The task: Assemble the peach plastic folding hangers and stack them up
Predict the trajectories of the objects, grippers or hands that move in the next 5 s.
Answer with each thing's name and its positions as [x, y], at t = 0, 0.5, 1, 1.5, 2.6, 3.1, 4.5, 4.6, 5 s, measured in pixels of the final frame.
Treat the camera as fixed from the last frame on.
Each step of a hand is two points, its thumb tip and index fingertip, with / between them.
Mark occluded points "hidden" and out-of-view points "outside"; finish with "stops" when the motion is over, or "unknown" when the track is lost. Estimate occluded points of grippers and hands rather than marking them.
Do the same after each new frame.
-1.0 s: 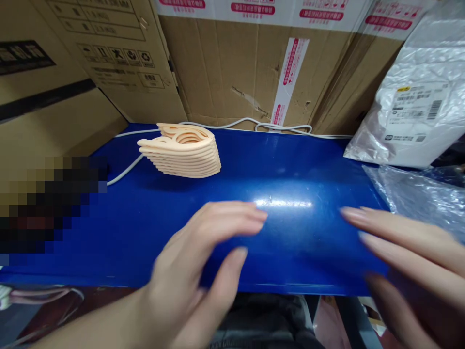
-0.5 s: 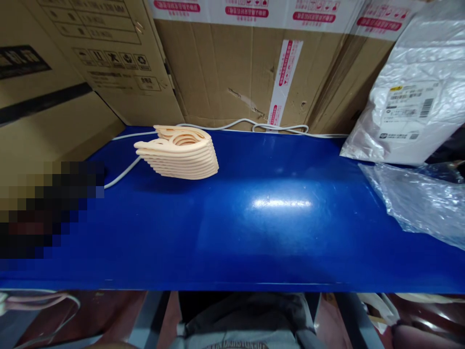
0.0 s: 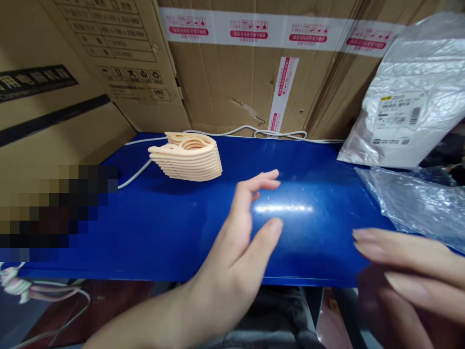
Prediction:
clear plastic bag: [420, 205] [420, 205] [420, 205] [420, 205] [420, 205] [420, 205] [420, 205] [420, 205] [396, 203]
left hand: [271, 221]/[275, 186] [272, 169]/[274, 146] [259, 194]/[259, 173] unknown
right hand: [360, 263]/[357, 250] [280, 182]/[276, 160] [269, 194]/[266, 171] unknown

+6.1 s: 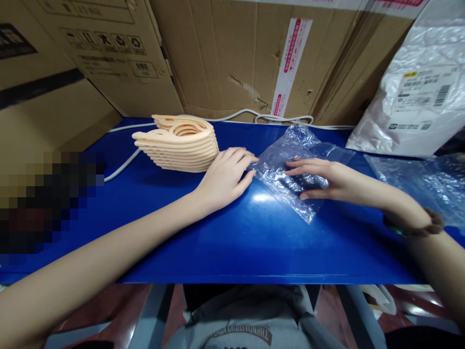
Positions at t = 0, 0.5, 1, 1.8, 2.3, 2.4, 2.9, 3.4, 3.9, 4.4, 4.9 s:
clear plastic bag: [299, 167] [304, 171] [302, 180] [304, 185] [305, 183] [306, 181] [302, 179] [304, 179] [296, 194] [288, 194] [282, 194]
left hand: [254, 172]/[258, 160] [245, 174]/[251, 165] [240, 172]/[251, 160] [241, 167]/[252, 159] [248, 161]/[249, 162] [250, 161]/[248, 162] [247, 157]/[244, 160] [250, 168]/[264, 159] [266, 224]/[271, 183] [261, 239]/[262, 176] [246, 229]/[261, 168]
right hand: [302, 196]/[285, 174] [283, 220]/[268, 202] [278, 233]/[264, 218] [276, 241]/[271, 231] [273, 257]/[283, 232] [271, 250]/[288, 229] [277, 248]/[293, 232] [276, 233]/[287, 228] [325, 168]/[319, 164] [308, 193]/[298, 166] [306, 213]/[290, 177]

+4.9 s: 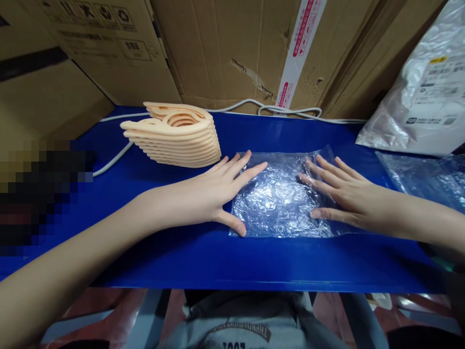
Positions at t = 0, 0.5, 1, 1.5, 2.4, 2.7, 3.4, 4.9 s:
clear plastic bag: [289, 195] [287, 194] [289, 197] [284, 189] [273, 185] stops
peach folding hanger: [169, 118] [169, 118] [169, 118] [169, 118] [175, 117] [175, 115] [279, 191] [283, 179]
right hand: [313, 215]/[296, 175] [306, 227]/[283, 184] [299, 229]/[277, 170] [310, 212]/[290, 172] [311, 196]/[295, 179] [326, 172]/[310, 167] [299, 195]/[317, 207] [297, 204]/[295, 152]

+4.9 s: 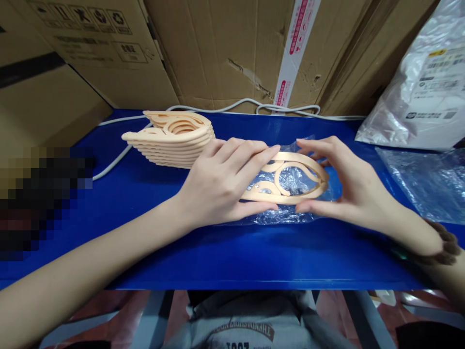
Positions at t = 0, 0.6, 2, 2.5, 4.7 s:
peach folding hanger: [282, 177] [291, 176] [274, 167] [258, 166] [258, 166]
left hand: [275, 204]/[279, 149] [284, 206]/[279, 143] [275, 226]/[290, 199] [277, 225]/[289, 204] unknown
right hand: [297, 203]/[293, 150] [300, 200]/[294, 149] [299, 177]/[293, 144] [286, 172]/[284, 147] [314, 179]/[298, 160]

